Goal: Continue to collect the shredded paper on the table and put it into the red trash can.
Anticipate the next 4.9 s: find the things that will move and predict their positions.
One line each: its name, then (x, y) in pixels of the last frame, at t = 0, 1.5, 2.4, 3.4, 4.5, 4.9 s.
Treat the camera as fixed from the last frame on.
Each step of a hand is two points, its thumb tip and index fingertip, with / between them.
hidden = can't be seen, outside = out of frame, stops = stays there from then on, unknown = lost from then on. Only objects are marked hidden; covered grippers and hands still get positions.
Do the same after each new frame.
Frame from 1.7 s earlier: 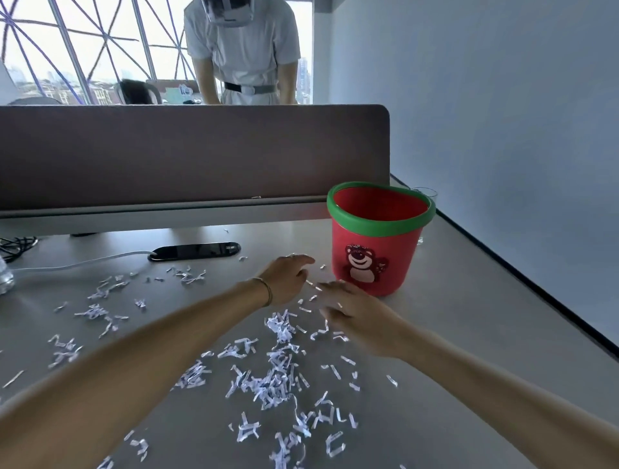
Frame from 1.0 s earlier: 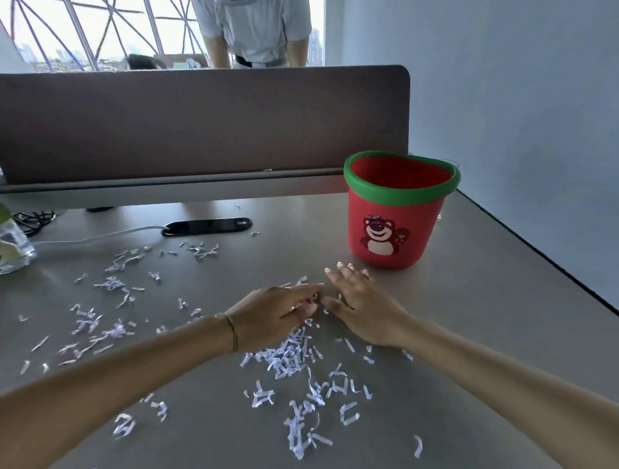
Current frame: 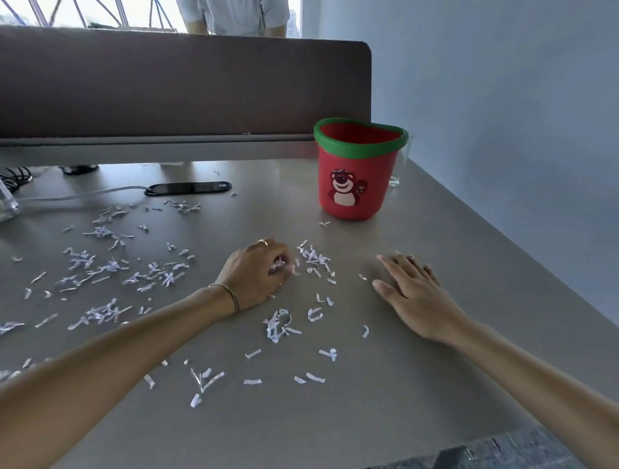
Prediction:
bunch of white shredded paper: (279, 264) (197, 258) hidden (341, 103) hidden hidden
bunch of white shredded paper: (315, 258) (244, 277) hidden (366, 143) hidden hidden
left hand: (294, 265)/(286, 265) (210, 249)/(182, 267) (244, 166)/(231, 195) (348, 76)/(340, 98) (347, 117)/(354, 124) (251, 128)/(259, 127)
right hand: (378, 281)/(380, 254) (233, 277)/(240, 268) (265, 149)/(297, 165) (371, 119)/(365, 124) (364, 109)/(360, 117) (282, 120)/(270, 109)

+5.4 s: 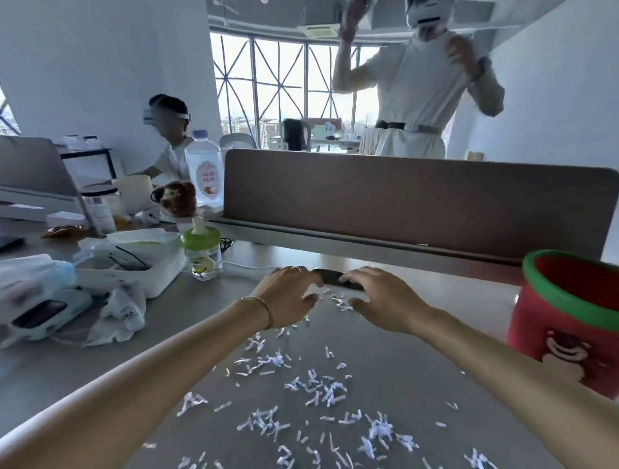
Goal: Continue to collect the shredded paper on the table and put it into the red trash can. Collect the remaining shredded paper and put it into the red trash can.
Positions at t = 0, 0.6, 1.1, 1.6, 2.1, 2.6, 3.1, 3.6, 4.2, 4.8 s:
bunch of white shredded paper: (266, 358) (266, 358) (250, 356) (294, 382) (277, 370) (242, 375) (239, 393) hidden hidden (532, 262)
bunch of white shredded paper: (324, 390) (324, 390) (324, 390) (324, 390) (327, 389) (291, 367) (286, 391) (307, 398) (417, 293) (582, 256)
left hand: (316, 293)/(322, 284) (239, 333)/(242, 314) (235, 343)/(236, 323) (315, 396)/(313, 344) (294, 359)/(264, 371) (267, 357)/(233, 375) (264, 369)/(229, 388) (273, 370)/(242, 389) (378, 293)/(357, 312) (514, 232)/(498, 248)
right hand: (351, 300)/(344, 282) (292, 304)/(297, 284) (265, 344)/(257, 325) (344, 374)/(329, 344) (319, 413)/(313, 361) (283, 373)/(277, 348) (275, 405)/(282, 389) (302, 402)/(319, 410) (415, 284)/(437, 306) (587, 229)/(603, 258)

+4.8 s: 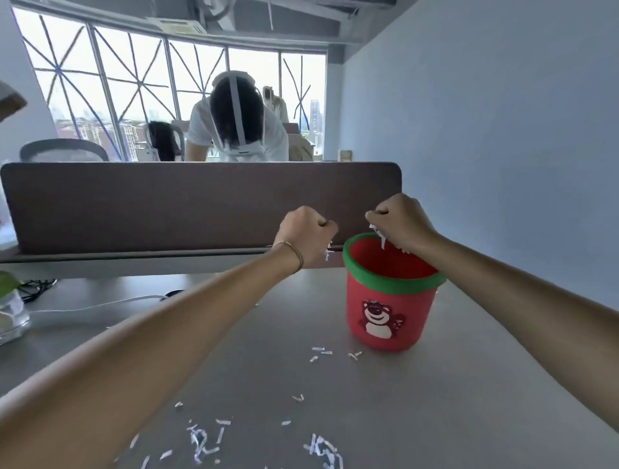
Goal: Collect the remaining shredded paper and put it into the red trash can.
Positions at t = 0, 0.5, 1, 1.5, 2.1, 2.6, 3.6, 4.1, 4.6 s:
bunch of white shredded paper: (328, 251) (383, 227) (389, 253) (386, 269) hidden hidden hidden hidden hidden
left hand: (325, 225)/(310, 242) (382, 202)/(371, 223) (406, 210)/(402, 232) (390, 255)/(408, 259) (368, 274)/(380, 282) (305, 319)/(320, 303) (131, 343)/(122, 324) (147, 378)/(157, 351) (1, 442)/(19, 406)
right hand: (376, 214)/(386, 236) (398, 241)/(397, 243) (443, 239)/(420, 237) (439, 240)/(415, 246) (395, 306)/(382, 311) (350, 374)/(345, 339) (215, 343)/(225, 313) (180, 352)/(182, 325) (56, 467)/(57, 417)

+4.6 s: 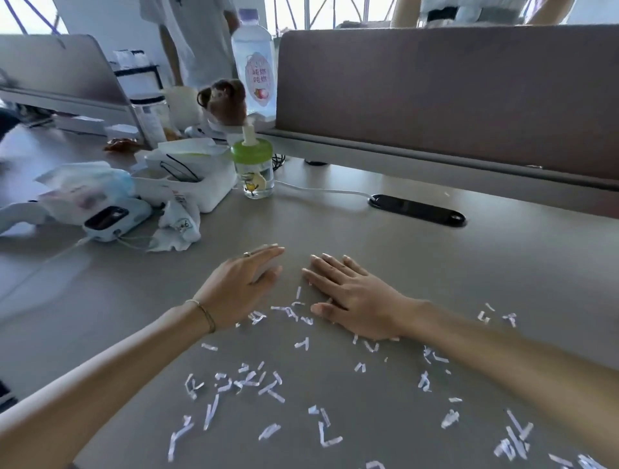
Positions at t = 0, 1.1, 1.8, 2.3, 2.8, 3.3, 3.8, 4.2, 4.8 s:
bunch of white shredded paper: (572, 443) (572, 443) (577, 442) (465, 379) (445, 394) (444, 385) (583, 401) outside outside
bunch of white shredded paper: hidden hidden hidden hidden hidden (425, 379) (549, 455) outside (493, 455)
left hand: (277, 269)/(283, 247) (331, 362)/(311, 292) (540, 379)/(513, 307) (504, 404)/(511, 341) outside/(342, 380) (435, 437)/(411, 340) outside/(530, 391) outside/(614, 456) outside/(470, 393)
right hand: (314, 305)/(304, 267) (380, 332)/(364, 284) (596, 416)/(579, 357) (505, 389)/(482, 320) (445, 456)/(432, 355) (435, 387)/(464, 403) (576, 368)/outside (606, 371)/outside (602, 380)/outside

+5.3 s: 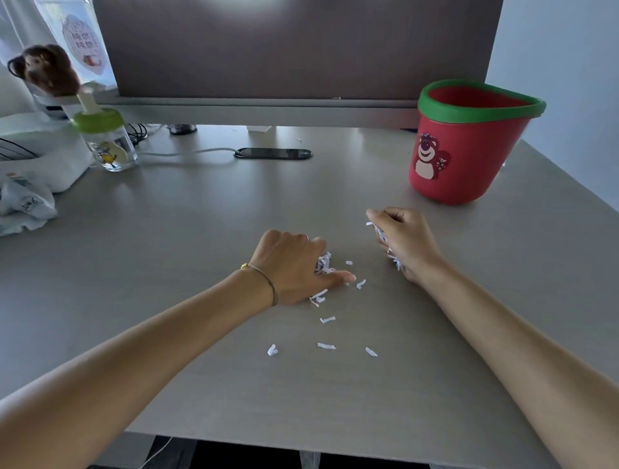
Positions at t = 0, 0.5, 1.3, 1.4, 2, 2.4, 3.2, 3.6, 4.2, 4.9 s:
bunch of white shredded paper: (387, 247) (376, 227) (431, 65) (453, 50) (485, 85) hidden hidden hidden hidden hidden
bunch of white shredded paper: (324, 264) (309, 253) (381, 82) (399, 64) (459, 56) (468, 81) (473, 106) hidden hidden hidden
bunch of white shredded paper: hidden hidden (284, 229) (284, 229) (284, 229) (284, 229) (284, 229) (284, 229) (285, 237) (305, 287)
left hand: (350, 273)/(305, 261) (317, 216)/(300, 227) (378, 69)/(371, 89) (395, 52)/(390, 73) (454, 44)/(448, 68) (474, 49)/(463, 70) (483, 80)/(474, 101) (409, 99)/(412, 107) (233, 228)/(241, 217) (298, 318)/(283, 244)
right hand: (369, 214)/(393, 234) (359, 200)/(376, 217) (415, 36)/(439, 44) (437, 22)/(457, 31) (481, 55)/(479, 69) (502, 67)/(488, 71) (511, 69)/(488, 76) (429, 80)/(410, 84) (278, 240)/(268, 218) (320, 307)/(303, 265)

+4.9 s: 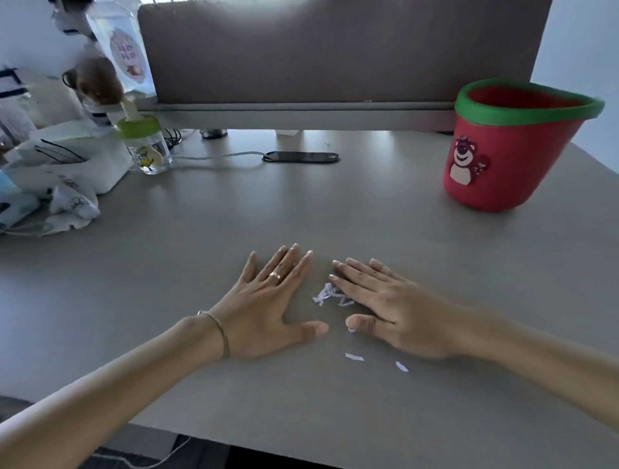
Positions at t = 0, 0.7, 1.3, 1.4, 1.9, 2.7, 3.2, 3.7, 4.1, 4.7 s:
bunch of white shredded paper: (333, 294) (349, 318) (356, 322) (357, 323) (367, 320) (344, 303) (404, 285) (406, 286) (406, 273) (445, 124)
small clump of white paper shreds: hidden hidden hidden hidden hidden (340, 308) (340, 308) (350, 298) (357, 290) hidden
left hand: (326, 326)/(311, 250) (343, 359)/(326, 275) (358, 367)/(343, 277) (360, 361)/(344, 276) (352, 317)/(347, 314) (324, 318)/(323, 279) (380, 332)/(364, 302) (395, 311)/(377, 308) (366, 265)/(344, 276) (399, 118)/(372, 146)
right hand: (348, 316)/(330, 271) (355, 327)/(337, 283) (358, 331)/(348, 273) (354, 336)/(344, 275) (357, 365)/(399, 329) (344, 297)/(369, 303) (388, 253)/(421, 275) (390, 253)/(419, 281) (392, 244)/(425, 267) (434, 111)/(459, 120)

